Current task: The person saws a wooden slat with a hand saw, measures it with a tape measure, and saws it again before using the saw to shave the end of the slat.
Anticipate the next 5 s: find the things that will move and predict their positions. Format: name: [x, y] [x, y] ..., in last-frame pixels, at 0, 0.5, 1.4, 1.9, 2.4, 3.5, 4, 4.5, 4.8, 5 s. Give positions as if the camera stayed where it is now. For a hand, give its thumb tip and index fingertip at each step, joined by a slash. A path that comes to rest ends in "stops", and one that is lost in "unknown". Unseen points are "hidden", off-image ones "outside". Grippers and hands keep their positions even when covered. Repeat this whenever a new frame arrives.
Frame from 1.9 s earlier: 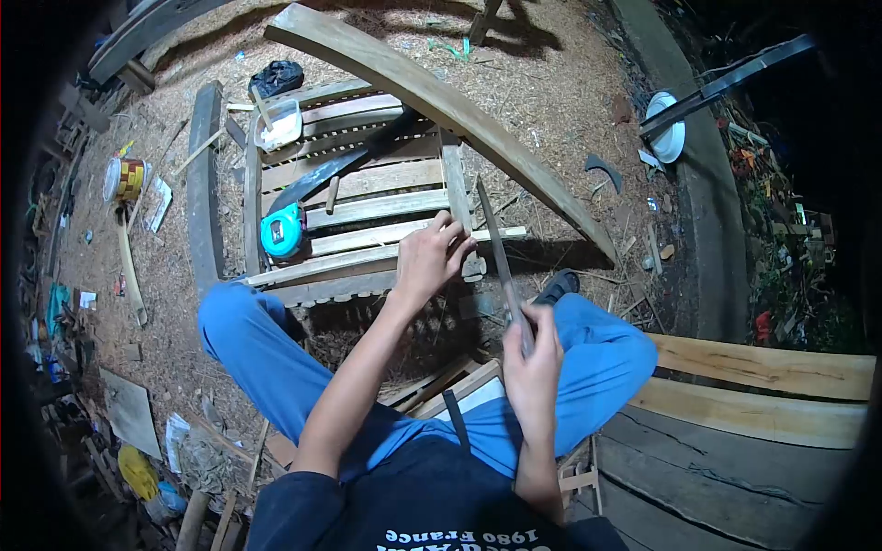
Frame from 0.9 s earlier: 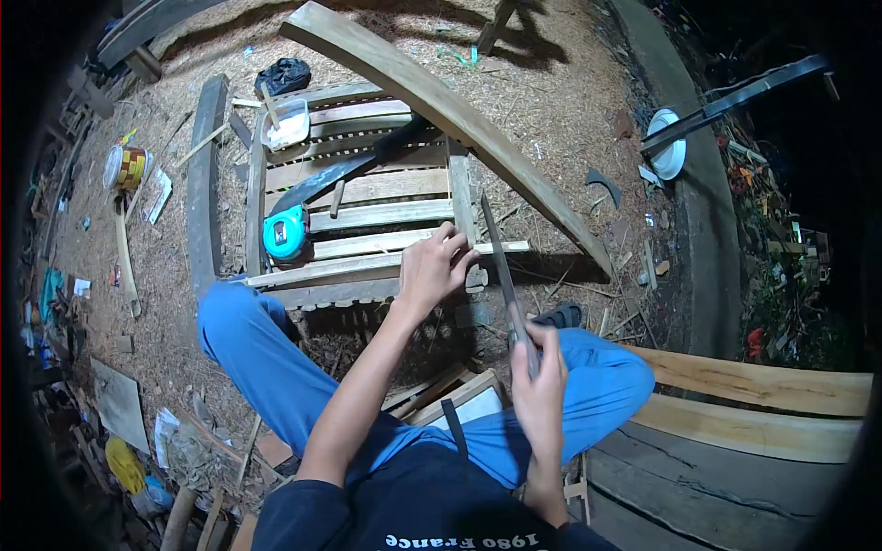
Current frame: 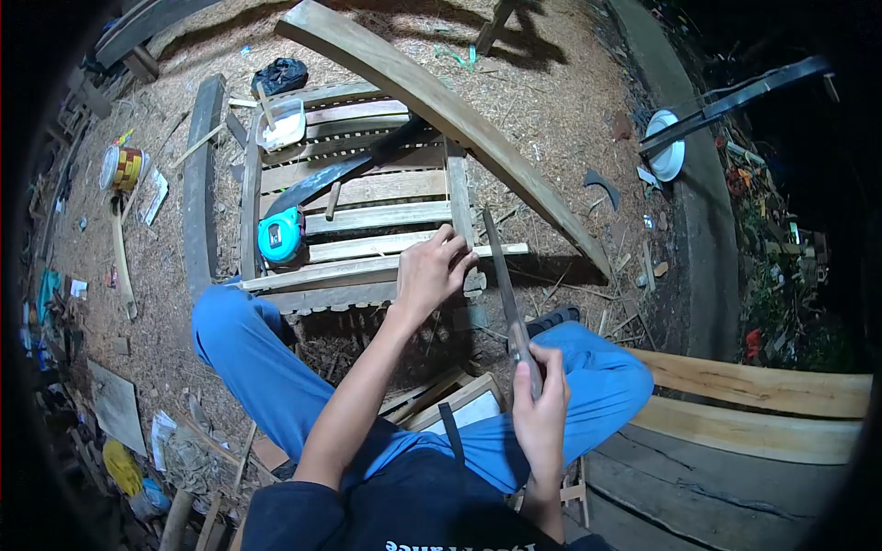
narrow hand saw with brown handle: [511, 304] [502, 260] [506, 272] [513, 296] [509, 294] [509, 277] [513, 295] [509, 294] [503, 264] [510, 293]
right hand: [524, 360]/[529, 347] [509, 312]/[517, 298] [519, 316]/[525, 303] [524, 350]/[529, 336] [523, 351]/[529, 338] [519, 330]/[524, 317] [523, 348]/[530, 337] [518, 352]/[526, 342] [516, 318]/[522, 311] [522, 342]/[529, 333]

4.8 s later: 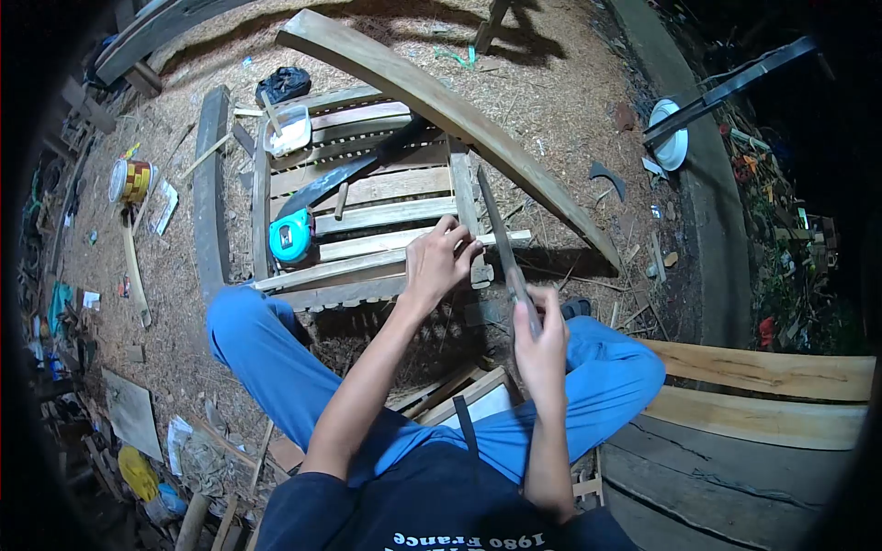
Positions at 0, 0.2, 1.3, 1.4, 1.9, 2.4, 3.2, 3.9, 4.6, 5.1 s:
narrow hand saw with brown handle: [507, 253] [516, 282] [518, 280] [519, 283] [505, 245] [516, 287] [521, 289] [516, 294] [509, 261] [516, 287]
right hand: [523, 306]/[528, 299] [529, 329]/[536, 320] [530, 329]/[533, 321] [534, 334]/[537, 327] [512, 297]/[519, 283] [529, 341]/[534, 328] [535, 330]/[536, 321] [526, 343]/[531, 334] [521, 305]/[529, 299] [529, 334]/[534, 325]

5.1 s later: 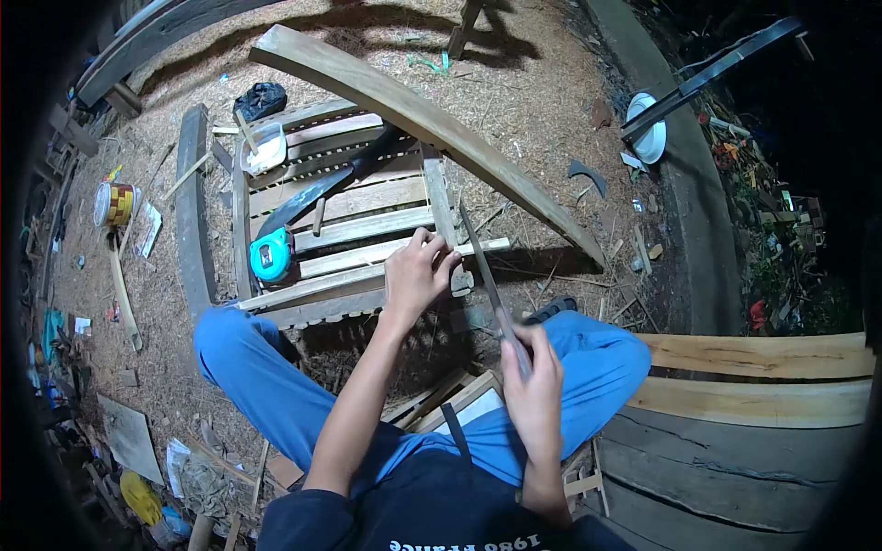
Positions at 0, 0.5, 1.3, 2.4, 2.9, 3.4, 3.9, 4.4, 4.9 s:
narrow hand saw with brown handle: [493, 293] [491, 280] [489, 278] [492, 288] [484, 268] [492, 290] [485, 264] [481, 252] [482, 248]
left hand: [457, 251]/[442, 248] [460, 255]/[445, 253] [461, 258]/[447, 256] [460, 256]/[446, 253] [458, 262]/[443, 258] [460, 261]/[445, 259] stops
right hand: [509, 339]/[514, 330] [506, 327]/[513, 319] [507, 324]/[513, 320] [510, 336]/[515, 332] [497, 315]/[501, 309] [504, 336]/[512, 330] [498, 312]/[505, 305] [494, 301]/[500, 293] [493, 299]/[502, 294]

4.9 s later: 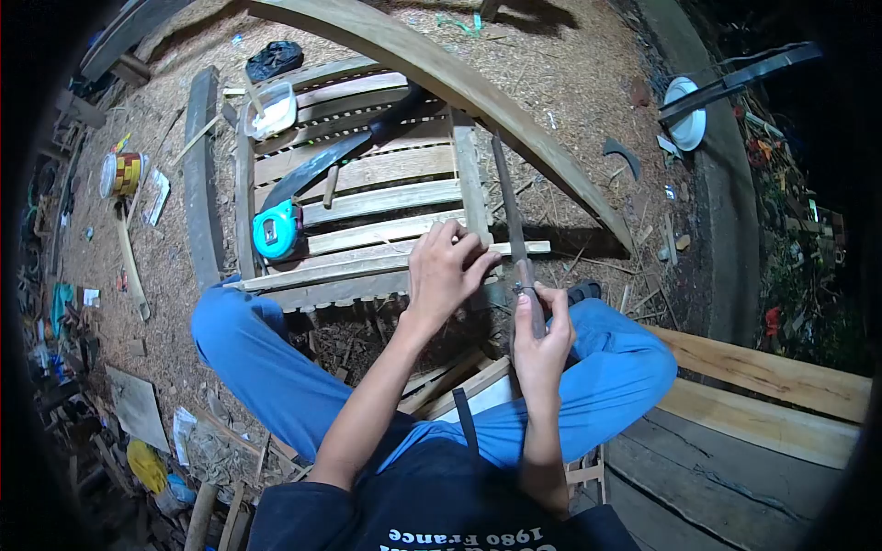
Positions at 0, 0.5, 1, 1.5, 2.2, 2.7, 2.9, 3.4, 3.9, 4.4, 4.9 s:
narrow hand saw with brown handle: [517, 236] [515, 241] [513, 235] [517, 256] [516, 252] [526, 293] [521, 251] [528, 288] [528, 272] [531, 294] [524, 260]
right hand: [525, 295]/[535, 290] [523, 297]/[532, 290] [522, 291]/[529, 285] [525, 317]/[531, 308] [522, 316]/[528, 306] [532, 348]/[539, 337] [527, 308]/[533, 301] [538, 355]/[545, 345] [535, 328]/[544, 319] [540, 355]/[545, 346] [530, 319]/[537, 314]

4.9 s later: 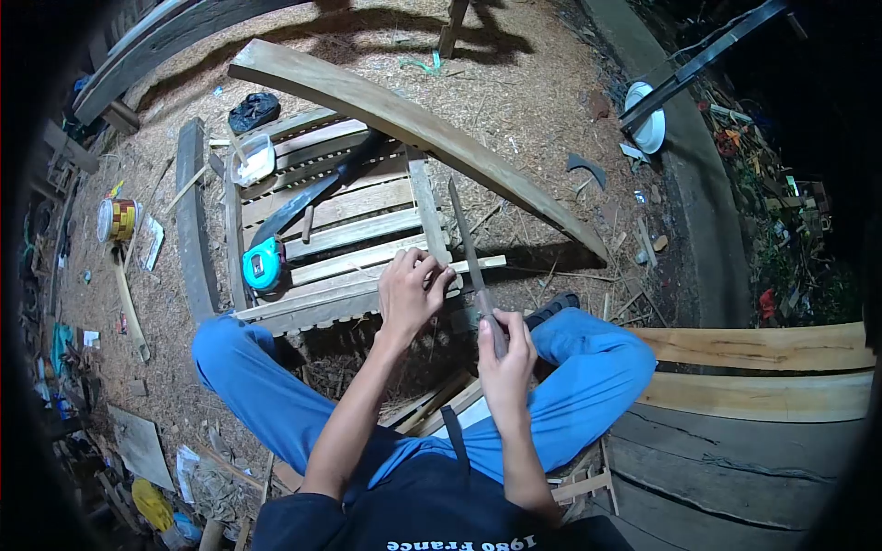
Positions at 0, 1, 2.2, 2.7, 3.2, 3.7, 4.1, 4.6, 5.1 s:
narrow hand saw with brown handle: [475, 269] [474, 267] [481, 290] [475, 267] [473, 264] [482, 298] [482, 297] [479, 279] [475, 270]
right hand: [487, 320]/[495, 316] [485, 322]/[494, 312] [496, 346]/[501, 336] [488, 322]/[493, 314] [487, 315]/[496, 309] [496, 352]/[501, 342] [494, 350]/[501, 342] [491, 330]/[497, 322] [486, 322]/[493, 313]

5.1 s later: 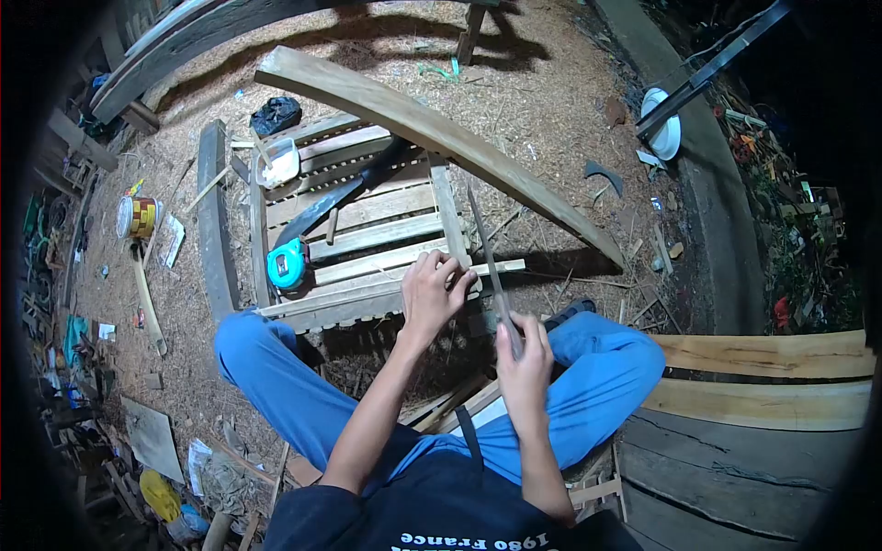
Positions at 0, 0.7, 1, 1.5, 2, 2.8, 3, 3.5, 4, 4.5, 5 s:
narrow hand saw with brown handle: [493, 273] [491, 261] [495, 276] [496, 275] [503, 302] [498, 281] [499, 287] [498, 281] [491, 253] [520, 248] [499, 263]
right hand: [504, 323]/[511, 314] [503, 316]/[511, 311] [503, 325]/[512, 319] [506, 329]/[514, 319] [516, 348]/[523, 337] [506, 325]/[512, 318] [512, 335]/[518, 326] [505, 332]/[513, 322] [498, 307]/[509, 295] [509, 321]/[531, 296] [502, 326]/[521, 302]

